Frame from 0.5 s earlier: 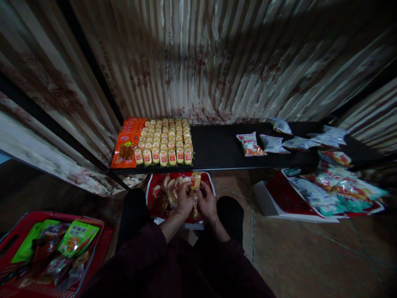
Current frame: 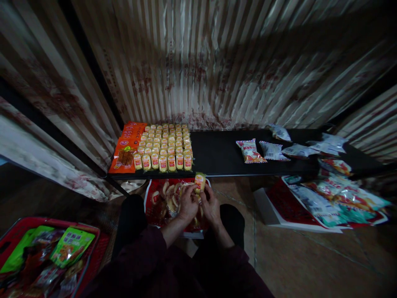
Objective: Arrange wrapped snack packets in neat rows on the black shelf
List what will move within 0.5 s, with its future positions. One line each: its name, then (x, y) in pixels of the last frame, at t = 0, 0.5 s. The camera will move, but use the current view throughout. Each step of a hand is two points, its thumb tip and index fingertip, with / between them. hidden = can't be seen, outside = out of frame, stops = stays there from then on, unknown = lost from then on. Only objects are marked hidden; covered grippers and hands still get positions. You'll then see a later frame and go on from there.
yellow wrapped cake packet with red label: (200, 183) (204, 171)
left hand: (193, 198)/(199, 187) (198, 186)/(203, 175)
right hand: (202, 191)/(202, 184) (205, 179)/(206, 171)

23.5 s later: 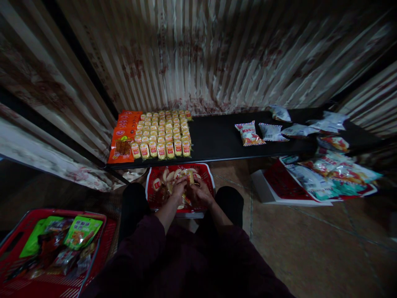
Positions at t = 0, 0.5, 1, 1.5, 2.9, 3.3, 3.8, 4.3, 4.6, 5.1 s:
yellow wrapped cake packet with red label: (190, 177) (190, 178) (191, 177) (193, 177) (204, 164) (204, 158) (204, 152) (203, 146) (204, 143) (202, 139)
left hand: (187, 183)/(187, 177) (189, 184)/(187, 177) (191, 184)/(188, 176) (194, 183)/(190, 175) (201, 172)/(202, 165) (199, 167)/(201, 160) (200, 161)/(203, 154) (199, 155)/(202, 148) (200, 152)/(203, 146) (201, 147)/(204, 143)
right hand: (190, 184)/(190, 178) (192, 184)/(192, 177) (192, 183)/(191, 177) (193, 183)/(193, 176) (204, 171)/(206, 167) (205, 165)/(207, 161) (205, 159)/(206, 155) (204, 152)/(205, 149) (204, 149)/(205, 145) (203, 145)/(205, 142)

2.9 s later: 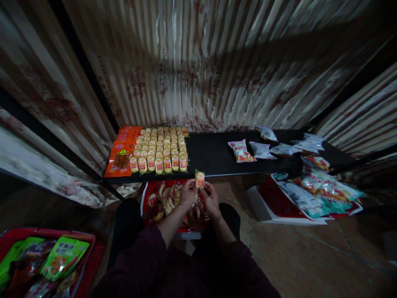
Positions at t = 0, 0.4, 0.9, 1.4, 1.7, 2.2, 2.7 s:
yellow wrapped cake packet with red label: (200, 180) (200, 174) (200, 168) (199, 162) (199, 159) (198, 155) (197, 151)
left hand: (197, 188)/(198, 181) (195, 183)/(197, 175) (196, 177)/(199, 170) (195, 171)/(198, 164) (196, 167)/(198, 161) (197, 163)/(200, 159) (197, 157)/(199, 155)
right hand: (200, 187)/(202, 182) (201, 181)/(203, 177) (201, 175)/(202, 170) (200, 168)/(201, 165) (200, 164)/(201, 161) (199, 160)/(200, 158) (199, 155)/(200, 153)

